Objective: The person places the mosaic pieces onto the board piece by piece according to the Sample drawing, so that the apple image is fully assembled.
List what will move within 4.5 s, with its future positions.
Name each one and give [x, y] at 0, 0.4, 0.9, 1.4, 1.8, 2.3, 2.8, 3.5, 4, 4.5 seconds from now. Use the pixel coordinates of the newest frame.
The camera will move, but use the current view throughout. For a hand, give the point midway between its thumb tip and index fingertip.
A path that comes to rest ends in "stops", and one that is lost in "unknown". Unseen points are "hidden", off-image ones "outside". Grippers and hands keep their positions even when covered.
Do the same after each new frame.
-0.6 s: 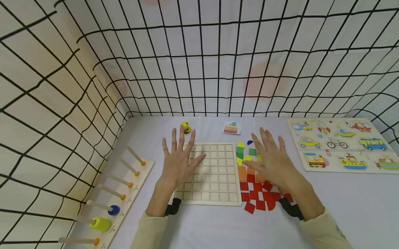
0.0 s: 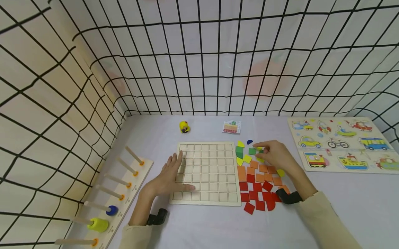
green square tile: [252, 151] [252, 151] [246, 152] [218, 150] [215, 149] stops
left hand: [191, 168] [184, 182] stops
right hand: [257, 151] [257, 152] [251, 152] [223, 150] [220, 149] [217, 148] [222, 142] [247, 154] [264, 151] [268, 152]

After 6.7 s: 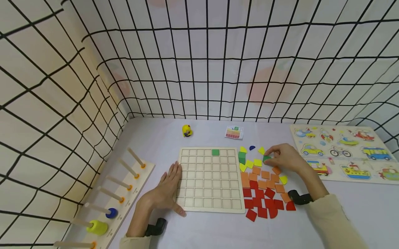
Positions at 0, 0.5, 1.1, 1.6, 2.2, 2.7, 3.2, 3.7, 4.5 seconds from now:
green quarter-circle tile: [267, 159] [219, 159] [216, 160] stops
green square tile: [242, 155] [242, 155] [242, 155] [242, 155] [242, 155] [244, 157] [247, 158] [246, 157] [219, 157]
right hand: [265, 159] [220, 160] [216, 159] [246, 157] [247, 154] [247, 157] [251, 158] [251, 157] [225, 157]

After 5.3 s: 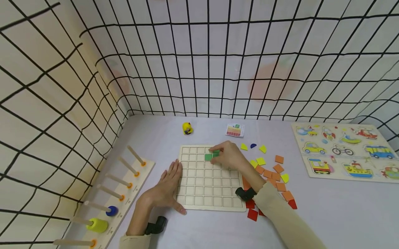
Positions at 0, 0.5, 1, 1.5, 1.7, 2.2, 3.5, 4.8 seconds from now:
green quarter-circle tile: hidden [244, 162] [245, 162] [247, 157] [247, 158] [247, 162] [239, 154] [209, 150]
right hand: [214, 156] [247, 161] [247, 162] [248, 157] [250, 158] [252, 162] [243, 154] [236, 150]

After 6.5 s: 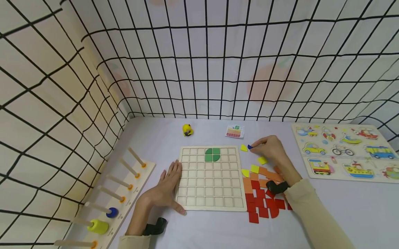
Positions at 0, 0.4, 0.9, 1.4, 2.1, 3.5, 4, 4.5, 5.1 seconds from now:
blue semicircle tile: [250, 147] [242, 148] [201, 158] stops
yellow trapezoid tile: [263, 150] [263, 150] [263, 150] [263, 150] [263, 150] [261, 149] [248, 152] [225, 165] [225, 165]
right hand: [254, 148] [245, 150] [206, 160] [204, 160] [202, 160] [263, 149] [249, 153] [227, 166] [235, 159]

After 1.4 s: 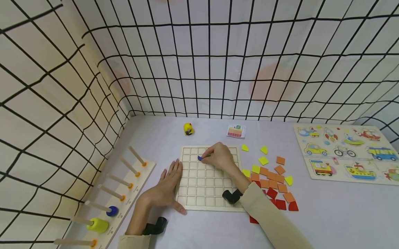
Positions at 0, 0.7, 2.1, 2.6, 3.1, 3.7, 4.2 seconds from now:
yellow trapezoid tile: [264, 150] [264, 150] [262, 149] [249, 152] [226, 165] stops
right hand: [205, 160] [203, 159] [265, 150] [250, 153] [228, 165] [237, 159] [264, 159]

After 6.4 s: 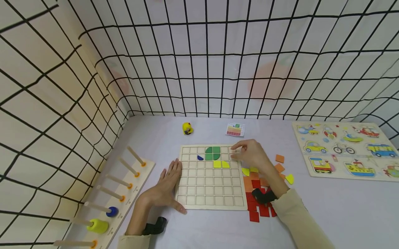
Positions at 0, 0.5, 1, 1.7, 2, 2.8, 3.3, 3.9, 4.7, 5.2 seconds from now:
yellow trapezoid tile: [243, 146] [243, 146] [242, 146] [209, 165] stops
yellow trapezoid tile: [246, 172] [246, 172] [246, 172] [246, 172] [246, 172] [246, 172] [246, 169] [250, 165] stops
right hand: [234, 153] [245, 147] [245, 147] [213, 165] [212, 165] [255, 169] [247, 169] [249, 164] [255, 166] [252, 163]

